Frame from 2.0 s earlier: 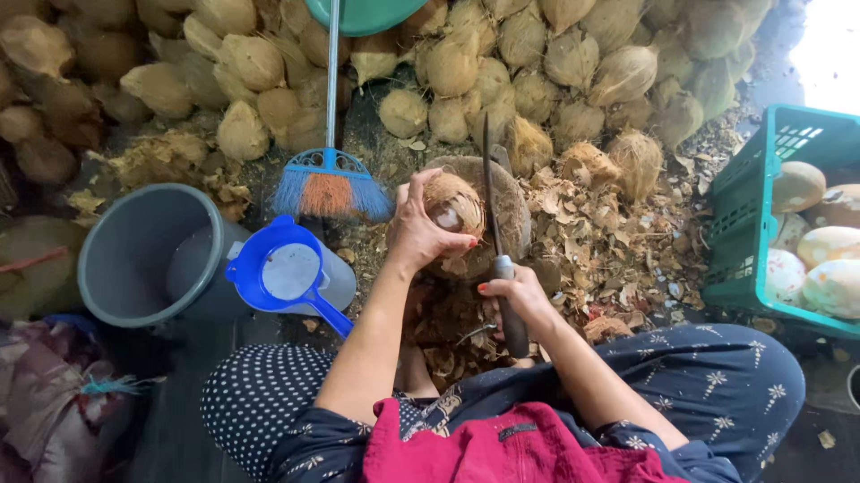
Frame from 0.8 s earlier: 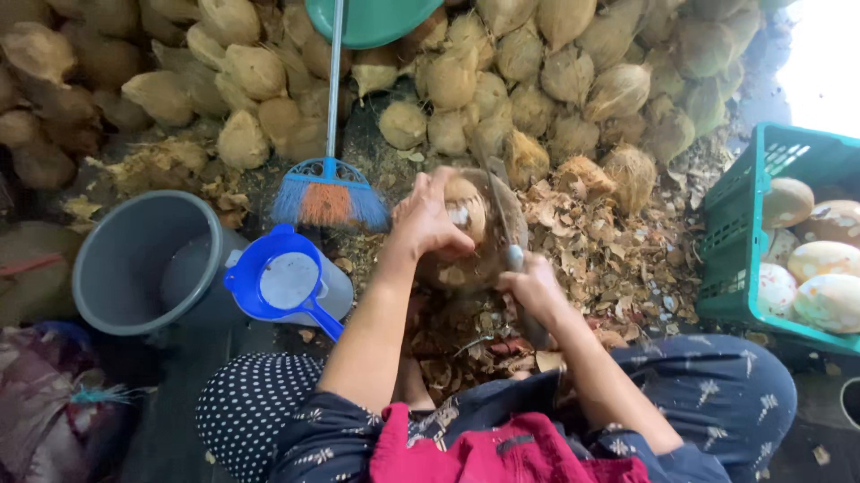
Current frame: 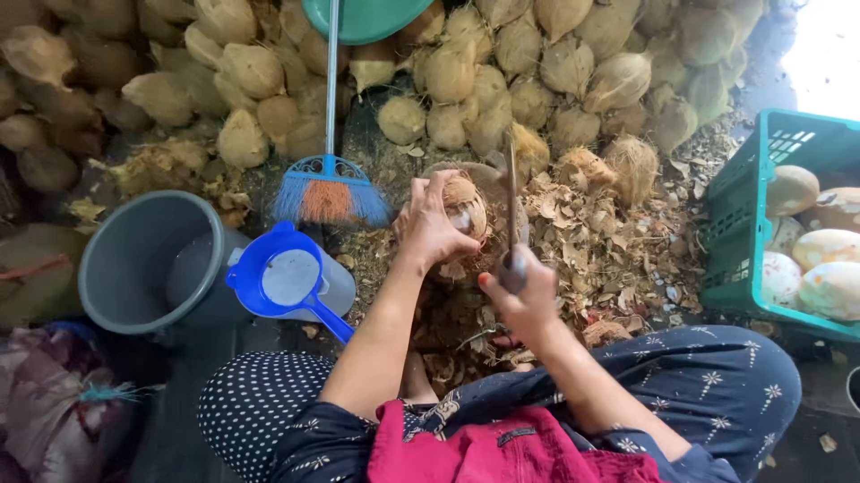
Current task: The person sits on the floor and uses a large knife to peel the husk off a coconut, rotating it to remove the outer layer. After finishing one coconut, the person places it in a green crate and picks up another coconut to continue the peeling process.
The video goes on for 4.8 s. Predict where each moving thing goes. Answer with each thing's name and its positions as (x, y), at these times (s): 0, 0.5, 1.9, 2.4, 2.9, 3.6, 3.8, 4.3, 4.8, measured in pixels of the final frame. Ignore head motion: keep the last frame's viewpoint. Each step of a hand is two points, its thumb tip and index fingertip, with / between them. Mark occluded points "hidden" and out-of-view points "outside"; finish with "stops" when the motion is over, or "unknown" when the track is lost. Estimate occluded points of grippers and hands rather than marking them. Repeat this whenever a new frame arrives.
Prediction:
partly shelled brown coconut: (457, 209) (447, 214) (445, 219) (442, 218) (445, 219) stops
large curved knife: (512, 221) (524, 192) (495, 223) (492, 204) (487, 231) (481, 210) (499, 221) (496, 209) (478, 223)
left hand: (476, 249)/(455, 176) (467, 253)/(441, 179) (473, 256)/(429, 182) (466, 258)/(422, 185) (464, 266)/(446, 186) (462, 261)/(453, 185) (458, 263)/(446, 188) (456, 267)/(446, 188) (467, 259)/(440, 187)

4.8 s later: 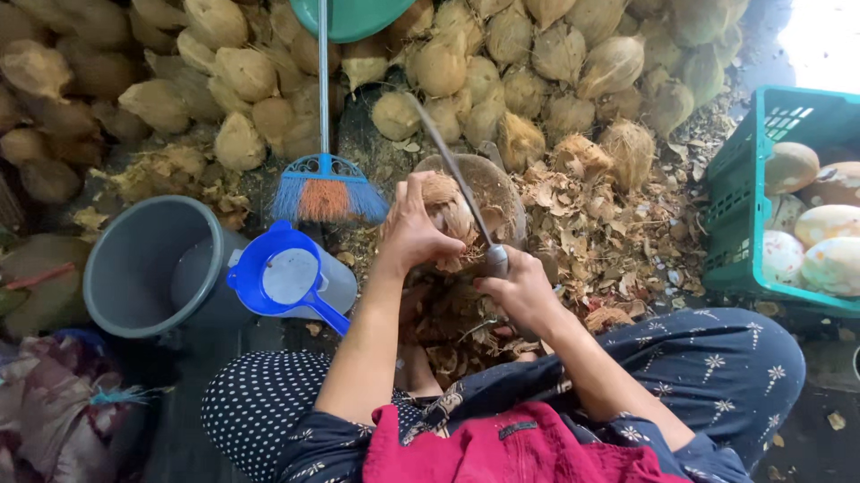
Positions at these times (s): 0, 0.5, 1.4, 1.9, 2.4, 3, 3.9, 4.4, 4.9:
partly shelled brown coconut: (445, 209) (423, 214) (426, 217) (437, 232) (453, 232) (427, 221) (448, 226) (449, 222) (449, 208)
large curved knife: (473, 212) (494, 215) (480, 214) (488, 223) (493, 244) (494, 238) (496, 204) (482, 230) (509, 206)
left hand: (464, 248)/(433, 177) (447, 253)/(404, 180) (447, 260)/(410, 180) (459, 269)/(405, 198) (469, 270)/(446, 207) (452, 242)/(401, 202) (472, 257)/(437, 195) (473, 259)/(434, 204) (481, 236)/(436, 181)
right hand: (474, 284)/(486, 277) (489, 279)/(496, 271) (466, 272)/(478, 268) (486, 295)/(492, 283) (488, 297)/(497, 287) (493, 299)/(497, 287) (484, 279)/(494, 270) (479, 293)/(486, 285) (481, 278)/(493, 274)

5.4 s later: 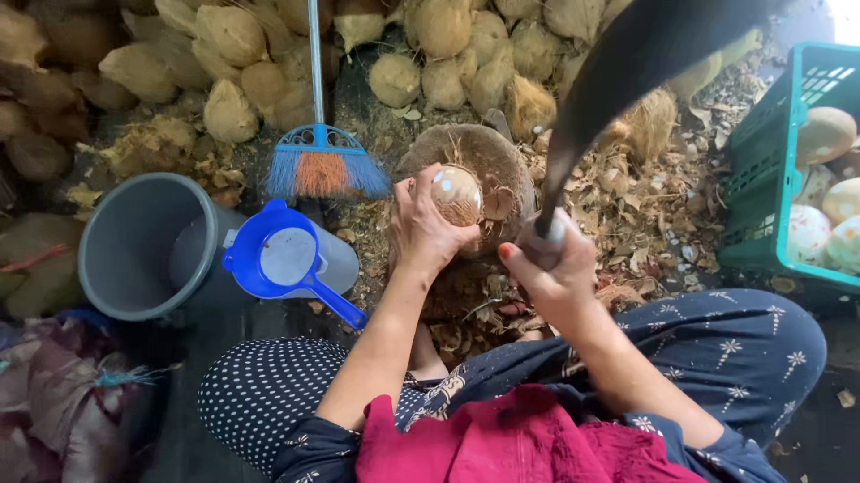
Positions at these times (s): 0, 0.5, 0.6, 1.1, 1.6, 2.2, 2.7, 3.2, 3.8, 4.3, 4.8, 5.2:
partly shelled brown coconut: (453, 197) (432, 192) (432, 194) (435, 202) (437, 202) (439, 201) (436, 204) (423, 198) (416, 199) (419, 200) stops
large curved knife: (571, 141) (555, 136) (575, 133) (473, 212) (485, 213) (480, 199) (478, 215) (479, 211) (513, 213) (471, 234) (478, 206) (467, 229)
left hand: (476, 230)/(440, 167) (463, 222)/(411, 169) (461, 225)/(408, 168) (464, 228)/(411, 176) (461, 235)/(415, 178) (461, 235)/(412, 183) (462, 235)/(411, 176) (454, 225)/(398, 168) (445, 213)/(389, 172) (448, 221)/(392, 174) (457, 233)/(404, 173) (455, 225)/(402, 171)
right hand: (498, 247)/(513, 251) (495, 255)/(514, 251) (496, 256)/(510, 255) (483, 285)/(485, 273) (478, 277)/(487, 276) (475, 279)/(484, 276) (472, 277)/(478, 279) (474, 278)/(483, 275) (479, 278)/(503, 266) (440, 281)/(457, 269) (465, 264)/(473, 259) (461, 284)/(467, 281)

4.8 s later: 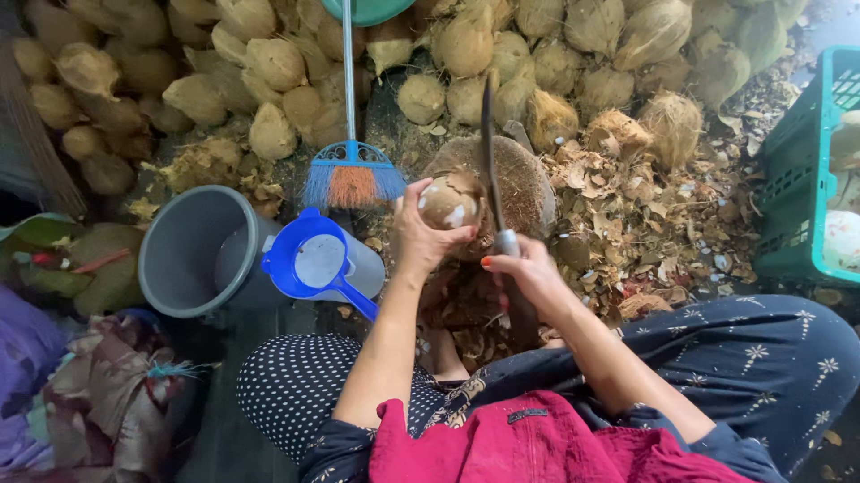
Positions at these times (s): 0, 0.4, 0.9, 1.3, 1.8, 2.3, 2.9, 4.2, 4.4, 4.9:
large curved knife: (497, 208) (487, 231) (484, 232) (490, 232) (480, 236) (482, 230) (490, 210) (482, 227) (512, 172) (519, 169)
left hand: (477, 234)/(427, 179) (475, 226)/(425, 176) (473, 224)/(422, 175) (470, 225)/(421, 176) (466, 221)/(417, 177) (468, 221)/(417, 178) (467, 227)/(417, 178) (460, 224)/(411, 180) (467, 227)/(418, 178) (466, 232)/(420, 180)
right hand: (485, 263)/(492, 259) (481, 283)/(487, 281) (476, 286)/(480, 285) (473, 281)/(482, 289) (471, 288)/(478, 292) (475, 284)/(483, 290) (479, 275)/(487, 277) (473, 282)/(480, 287) (485, 263)/(499, 267) (489, 262)/(501, 261)

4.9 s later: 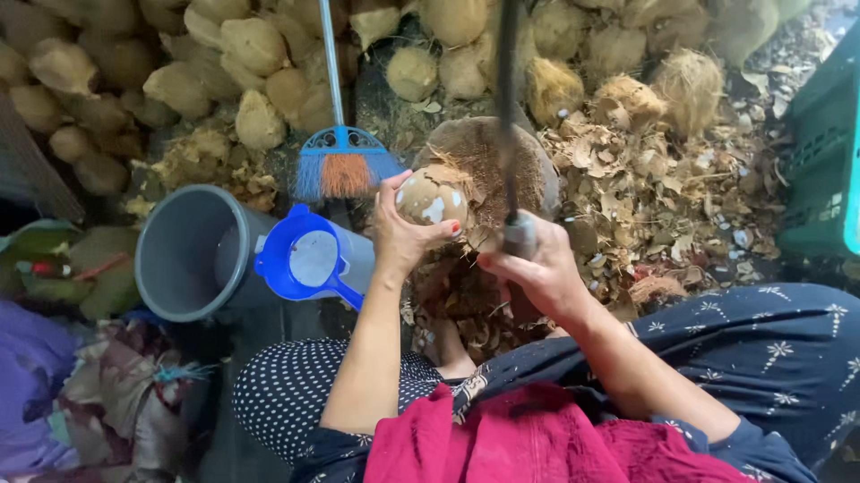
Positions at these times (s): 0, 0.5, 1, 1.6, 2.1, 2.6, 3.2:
partly shelled brown coconut: (433, 199) (435, 199) (443, 196) (450, 188) (469, 192) (464, 193) (457, 194)
large curved knife: (509, 161) (529, 151) (538, 155) (479, 186) (501, 188) (512, 208) (511, 205)
left hand: (458, 227)/(408, 173) (464, 228)/(411, 171) (470, 225)/(422, 169) (485, 231)/(452, 173) (485, 226)/(460, 171) (480, 228)/(450, 177) (473, 226)/(445, 171)
right hand: (481, 263)/(495, 262) (478, 274)/(497, 283) (482, 266)/(506, 271) (484, 266)/(495, 258) (494, 270)/(503, 258) (500, 262)/(512, 261) (501, 260)/(507, 264)

